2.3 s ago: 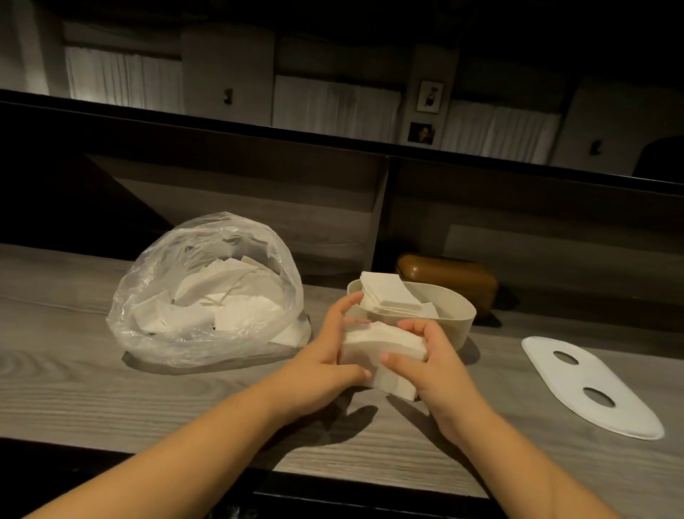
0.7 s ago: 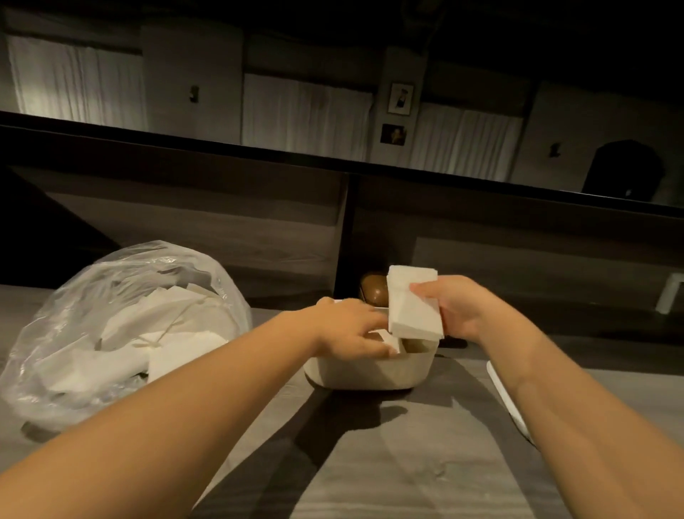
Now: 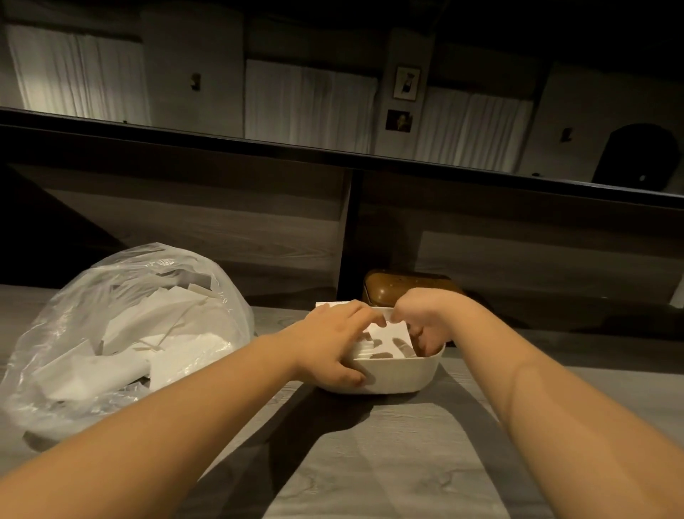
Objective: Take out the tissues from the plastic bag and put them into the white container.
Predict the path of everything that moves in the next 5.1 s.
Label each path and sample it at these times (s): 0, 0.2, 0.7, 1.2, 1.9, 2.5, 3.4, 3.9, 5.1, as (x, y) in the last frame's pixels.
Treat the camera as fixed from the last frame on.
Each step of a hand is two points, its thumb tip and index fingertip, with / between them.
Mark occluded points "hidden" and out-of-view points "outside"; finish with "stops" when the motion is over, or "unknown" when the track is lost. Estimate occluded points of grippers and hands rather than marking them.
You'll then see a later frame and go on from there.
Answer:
bunch of folded white tissues: hidden hidden hidden hidden (187, 370) (114, 342) (169, 364) (186, 354) (177, 351)
left hand: (374, 376)/(390, 318) (382, 354)/(385, 290) (168, 321)/(183, 302) (143, 356)/(166, 336) (111, 351)/(119, 336) (36, 343)/(35, 325) (161, 353)/(164, 320) (165, 346)/(167, 328) (160, 345)/(188, 333)
right hand: (392, 325)/(398, 319) (388, 299)/(385, 303) (193, 329)/(169, 329) (221, 344)/(211, 328) (206, 350)/(204, 354) (140, 345)/(145, 355) (146, 383)/(173, 325) (196, 316)/(193, 315) (187, 306)/(192, 311)

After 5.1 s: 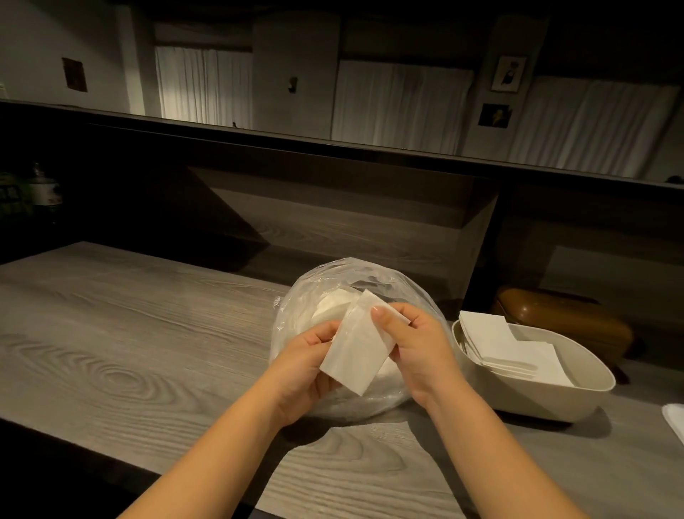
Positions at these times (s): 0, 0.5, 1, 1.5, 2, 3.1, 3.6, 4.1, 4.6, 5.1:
bunch of folded white tissues: (361, 342) (327, 293) (308, 295) (320, 302) (322, 306) (296, 298) (297, 296) (288, 290) (370, 319) (392, 359)
bunch of loose white tissues: hidden hidden hidden hidden hidden hidden (330, 404) (330, 436) stops
left hand: (356, 336)/(366, 328) (326, 283)/(333, 283) (300, 289)/(312, 286) (313, 294)/(327, 287) (312, 299)/(326, 292) (288, 299)/(297, 291) (295, 297)/(308, 299) (289, 290)/(281, 287) (356, 303)/(364, 305) (389, 338)/(379, 332)
right hand: (370, 304)/(369, 308) (389, 310)/(380, 305) (363, 367)/(352, 319) (376, 368)/(372, 370) (347, 375)/(359, 347) (380, 313)/(374, 313) (415, 284)/(413, 276) (403, 289)/(406, 283) (383, 301)/(381, 278) (501, 270)/(494, 298)

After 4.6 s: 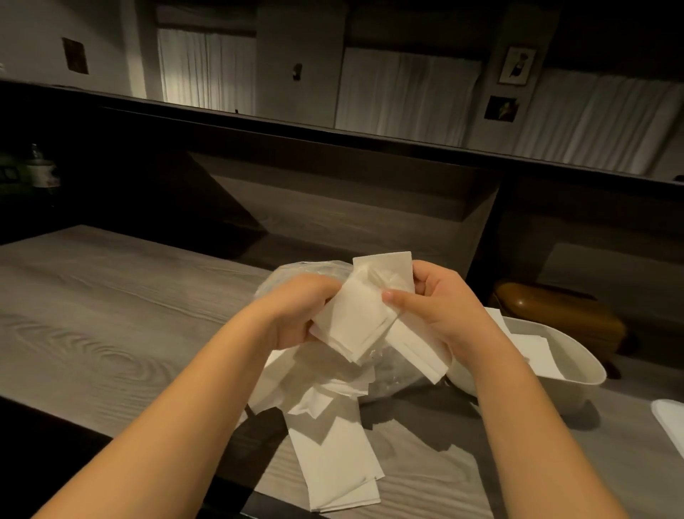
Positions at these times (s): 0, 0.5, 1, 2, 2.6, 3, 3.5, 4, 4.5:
bunch of folded white tissues: (366, 308) (386, 348) (441, 344) (281, 292) (255, 297) (359, 319) (469, 381) (495, 432) (498, 439)
left hand: (352, 292)/(360, 295) (384, 327)/(374, 322) (437, 341)/(444, 336) (281, 281)/(276, 269) (258, 292)/(256, 276) (359, 316)/(365, 300) (431, 352)/(424, 334) (471, 381)/(511, 354) (480, 369)/(504, 364)
right hand: (379, 290)/(378, 268) (499, 263)/(491, 290) (475, 286)/(467, 307) (346, 357)/(336, 329) (391, 324)/(376, 333) (441, 305)/(428, 306) (492, 358)/(480, 362) (479, 373)/(476, 397) (479, 389)/(476, 401)

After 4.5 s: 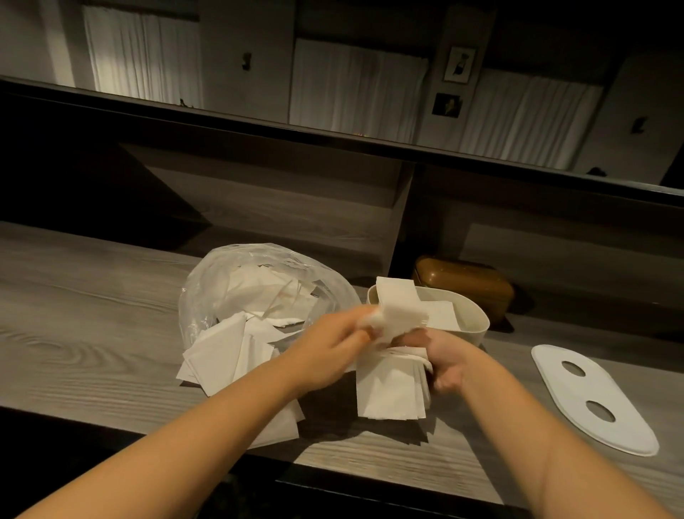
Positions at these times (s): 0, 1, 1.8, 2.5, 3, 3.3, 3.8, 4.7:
bunch of folded white tissues: (392, 377) (377, 333) (386, 338) (444, 371) (438, 380) (432, 370) (445, 374) (456, 300)
left hand: (376, 322)/(395, 317) (356, 295)/(378, 313) (393, 328)/(390, 309) (447, 405)/(431, 318) (427, 392)/(423, 318) (405, 382)/(413, 314) (435, 405)/(439, 322) (449, 330)/(441, 303)
right hand: (382, 341)/(379, 351) (384, 288)/(380, 295) (393, 310)/(407, 290) (432, 390)/(450, 340) (438, 389)/(451, 342) (434, 389)/(449, 349) (431, 397)/(448, 341) (457, 285)/(461, 266)

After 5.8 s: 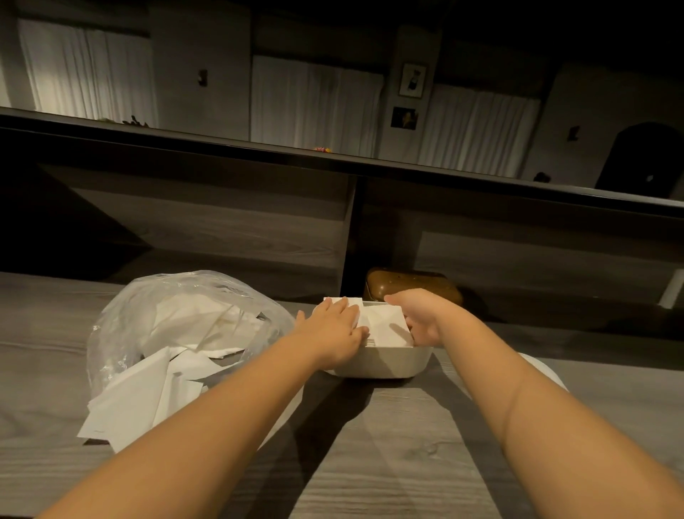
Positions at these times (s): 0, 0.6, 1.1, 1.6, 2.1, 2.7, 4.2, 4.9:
bunch of loose white tissues: (144, 398) (144, 398) (144, 398) (139, 427) (134, 399) (153, 361) (147, 427) (98, 360)
left hand: (366, 325)/(358, 305) (262, 315)/(283, 314) (130, 372)/(113, 381) (107, 391)/(128, 382) (132, 354)/(126, 369) (182, 310)/(172, 303) (170, 392)/(165, 384) (85, 323)/(101, 313)
right hand: (381, 303)/(396, 307) (271, 302)/(266, 319) (208, 376)/(194, 372) (176, 393)/(177, 392) (196, 361)/(190, 362) (186, 331)/(185, 341) (231, 396)/(234, 414) (187, 384)/(200, 385)

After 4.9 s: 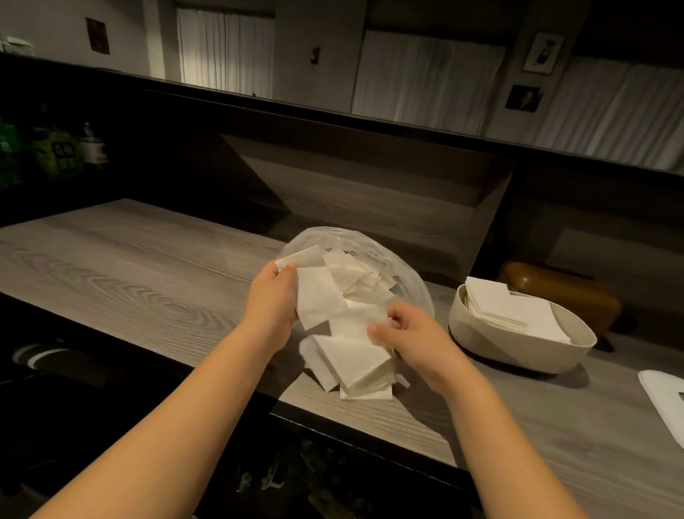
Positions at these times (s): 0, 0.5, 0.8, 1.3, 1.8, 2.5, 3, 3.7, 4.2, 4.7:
bunch of loose white tissues: (316, 291) (371, 285) (360, 283) (339, 280) (354, 300) (342, 289) (343, 290) (290, 256) (292, 258) (342, 289)
left hand: (293, 263)/(303, 257) (351, 251)/(352, 262) (362, 262)/(353, 266) (335, 275)/(333, 271) (344, 268)/(350, 276) (332, 256)/(341, 265) (341, 263)/(345, 270) (288, 244)/(293, 246) (292, 246)/(295, 247) (329, 253)/(339, 275)
right hand: (365, 326)/(374, 329) (384, 259)/(381, 261) (371, 256)/(367, 253) (375, 399)/(376, 368) (361, 279)/(364, 268) (351, 273)/(367, 270) (351, 275)/(359, 282) (356, 300)/(335, 267) (348, 327)/(329, 318) (335, 274)/(342, 261)

